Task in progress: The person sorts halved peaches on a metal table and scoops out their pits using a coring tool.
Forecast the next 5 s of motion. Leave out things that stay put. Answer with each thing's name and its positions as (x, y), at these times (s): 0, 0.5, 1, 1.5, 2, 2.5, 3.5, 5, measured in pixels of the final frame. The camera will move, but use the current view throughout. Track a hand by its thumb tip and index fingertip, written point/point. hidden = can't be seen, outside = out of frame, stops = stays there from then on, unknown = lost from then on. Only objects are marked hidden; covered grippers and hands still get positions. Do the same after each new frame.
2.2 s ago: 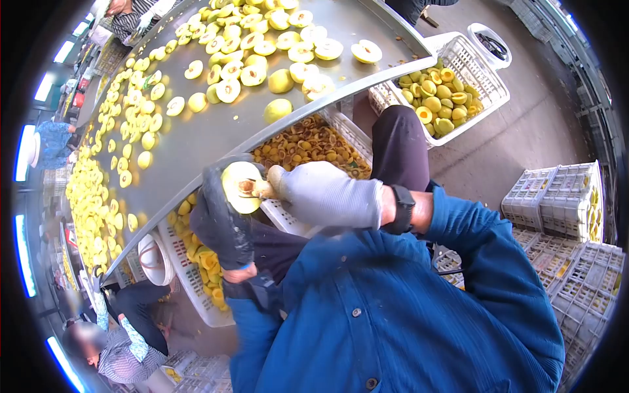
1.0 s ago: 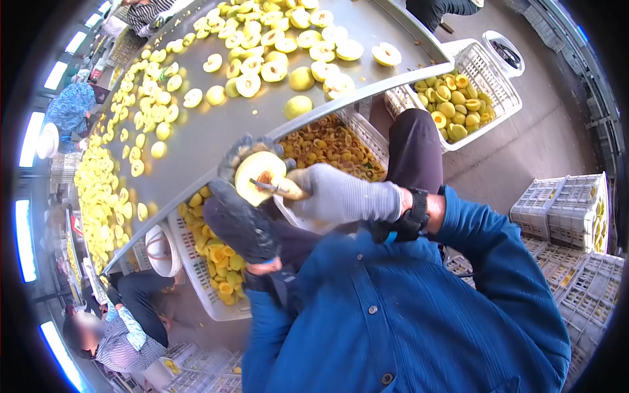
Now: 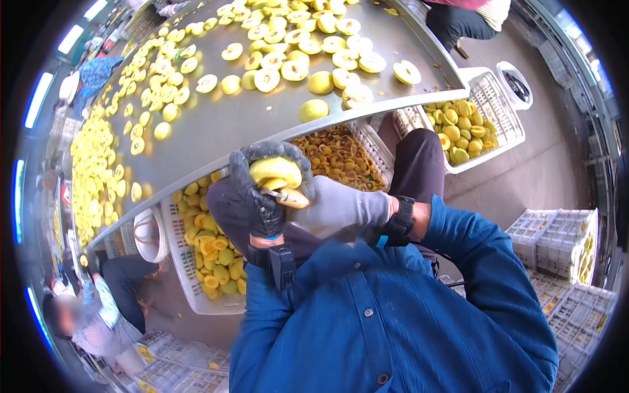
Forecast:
coring tool with wooden handle: (289, 197) (350, 193) (352, 192) (360, 186) (335, 98) (326, 115) (301, 162) (306, 152)
yellow peach half: (275, 173) (214, 241) (203, 283) hidden hidden hidden hidden hidden
yellow peach half: (266, 80) (266, 80) (266, 80) (270, 77) (295, 110) (323, 134) (278, 147) (291, 138)
left hand: (244, 164)/(273, 158) (188, 248)/(202, 221) (206, 278)/(201, 276) (270, 78)/(261, 64) (301, 110)/(289, 91) (343, 158)/(311, 102) (235, 140)/(276, 133) (273, 131)/(278, 120)
right hand: (292, 216)/(291, 210) (357, 198)/(359, 193) (360, 200)/(364, 196) (360, 195)/(367, 189) (323, 110)/(330, 98) (317, 154)/(308, 133) (309, 175)/(322, 167) (319, 177)/(326, 159)

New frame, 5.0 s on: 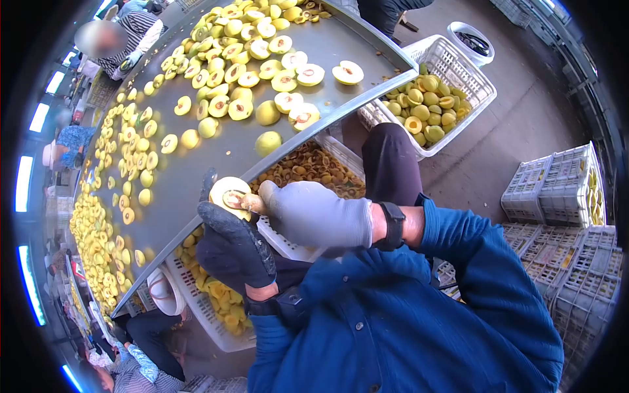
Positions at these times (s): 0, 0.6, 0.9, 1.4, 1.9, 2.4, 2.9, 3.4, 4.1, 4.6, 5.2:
coring tool with wooden handle: (252, 202) (269, 198) (267, 225) (264, 236) (269, 236) (308, 228) (320, 210) (337, 194) (254, 201) (262, 216) (272, 219)
yellow peach half: (231, 197) (254, 192) (250, 208) (245, 216) (230, 223) (234, 324) hidden hidden hidden hidden hidden
yellow-green peach half: (268, 143) (268, 143) (268, 143) (268, 143) (268, 143) (268, 143) (268, 143) (254, 139) (235, 199) (245, 208) (256, 206)
left hand: (207, 203)/(217, 182) (227, 174)/(247, 163) (210, 206)/(236, 180) (193, 227)/(229, 189) (196, 238)/(217, 200) (219, 340)/(220, 327) (208, 193)/(197, 184) (253, 132)/(248, 125) (185, 202)/(226, 174) (200, 192)/(230, 181) (230, 198)/(259, 190)
right hand: (270, 220)/(272, 203) (290, 210)/(289, 199) (273, 247)/(271, 241) (270, 258)/(270, 257) (276, 244)/(272, 234) (315, 236)/(316, 224) (318, 221)/(325, 209) (336, 206)/(340, 195) (260, 209)/(279, 203) (267, 242)/(274, 240) (280, 241)/(280, 230)

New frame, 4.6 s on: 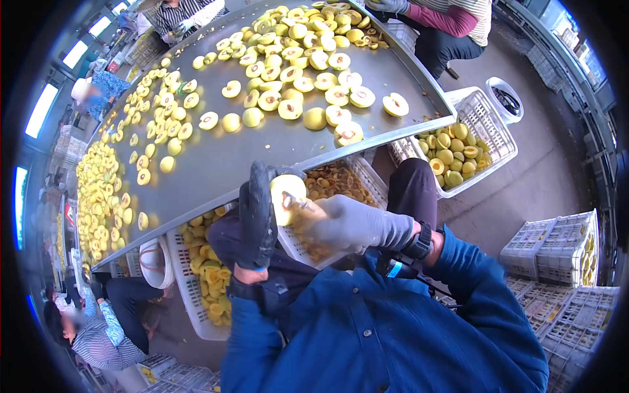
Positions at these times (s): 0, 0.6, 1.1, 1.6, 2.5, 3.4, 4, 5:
coring tool with wooden handle: (308, 208) (308, 216) (313, 227) (357, 228) (359, 194) (335, 162) (345, 158) (325, 180)
yellow-green peach half: (288, 198) (303, 198) (254, 199) hidden hidden hidden hidden hidden
yellow peach half: (314, 119) (314, 119) (314, 119) (314, 119) (301, 116) (315, 152) (324, 154) (294, 173)
left hand: (255, 170)/(279, 170) (289, 183)/(309, 185) (227, 200)/(246, 180) (186, 264)/(179, 261) (297, 105)/(298, 95) (316, 146)/(318, 140) (321, 146)/(328, 139) (256, 165)/(274, 142)
right hand: (308, 232)/(311, 234) (312, 238)/(312, 228) (318, 237)/(327, 230) (360, 238)/(362, 234) (360, 203)/(360, 196) (327, 180)/(332, 145) (331, 171)/(340, 148) (325, 200)/(325, 180)

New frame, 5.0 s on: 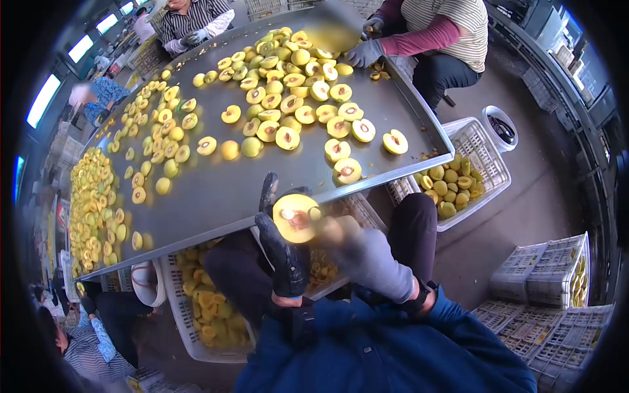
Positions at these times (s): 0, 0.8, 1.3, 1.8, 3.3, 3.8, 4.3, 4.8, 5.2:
coring tool with wooden handle: (327, 227) (308, 249) (315, 252) (314, 260) (302, 257) (354, 255) (363, 248) (347, 180) (341, 169)
yellow peach half: (296, 218) (293, 242) (298, 242) (301, 246) (282, 233) (200, 294) hidden hidden hidden
left hand: (260, 213)/(277, 186) (260, 235)/(279, 206) (282, 236)/(274, 212) (280, 228)/(279, 214) (240, 224)/(271, 204) (182, 298)/(178, 290) (334, 172)/(329, 164) (315, 179)/(318, 171) (306, 179)/(308, 172)
right hand: (327, 246)/(328, 228) (313, 258)/(326, 255) (325, 273)/(324, 269) (313, 276)/(315, 269) (308, 265)/(309, 252) (359, 265)/(364, 260) (362, 257)/(364, 251) (359, 192)/(362, 183) (354, 173)/(354, 168)

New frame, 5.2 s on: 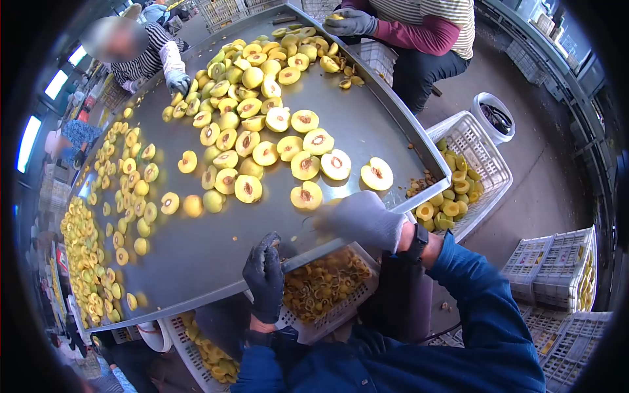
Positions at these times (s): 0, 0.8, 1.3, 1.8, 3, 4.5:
coring tool with wooden handle: (313, 226) (324, 132) (260, 123) (303, 138) (344, 195) (341, 195)
left hand: (271, 251)/(272, 240) (282, 250)/(280, 237) (286, 250)/(281, 237) (259, 230)/(247, 208) (198, 163)/(187, 145) (240, 211)/(235, 187)
right hand: (328, 231)/(328, 222) (326, 138)/(325, 132) (270, 131)/(263, 115) (303, 151)/(303, 137) (338, 208)/(341, 192) (332, 207)/(337, 192)

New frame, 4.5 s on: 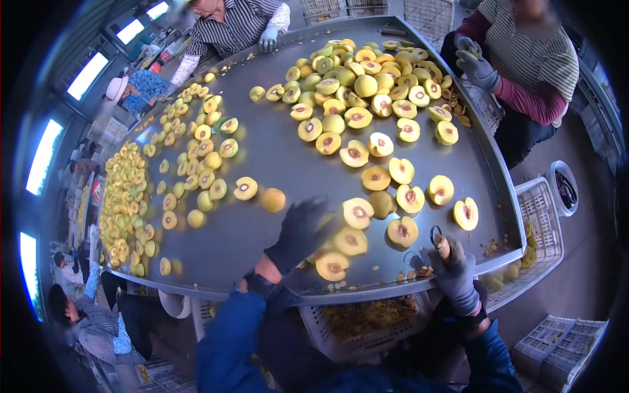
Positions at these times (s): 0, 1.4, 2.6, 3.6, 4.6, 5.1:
coring tool with wooden handle: (441, 245) (378, 306) (349, 371) (350, 369) (365, 352) (374, 341)
yellow peach half: (332, 266) (346, 321) (328, 346) (345, 355) (227, 329) hidden
greenish peach half: (297, 204) (297, 204) (297, 204) (297, 204) (297, 204) (291, 257)
left hand: (333, 227)/(334, 201) (358, 355)/(362, 325) (307, 386)/(329, 353) outside/(358, 367) (210, 332)/(202, 319) (292, 266)/(289, 246)
right hand: (429, 253)/(439, 240) (364, 329)/(358, 310) (354, 383)/(350, 374) (350, 381)/(357, 370) (362, 359)/(375, 355) (369, 351)/(377, 344)

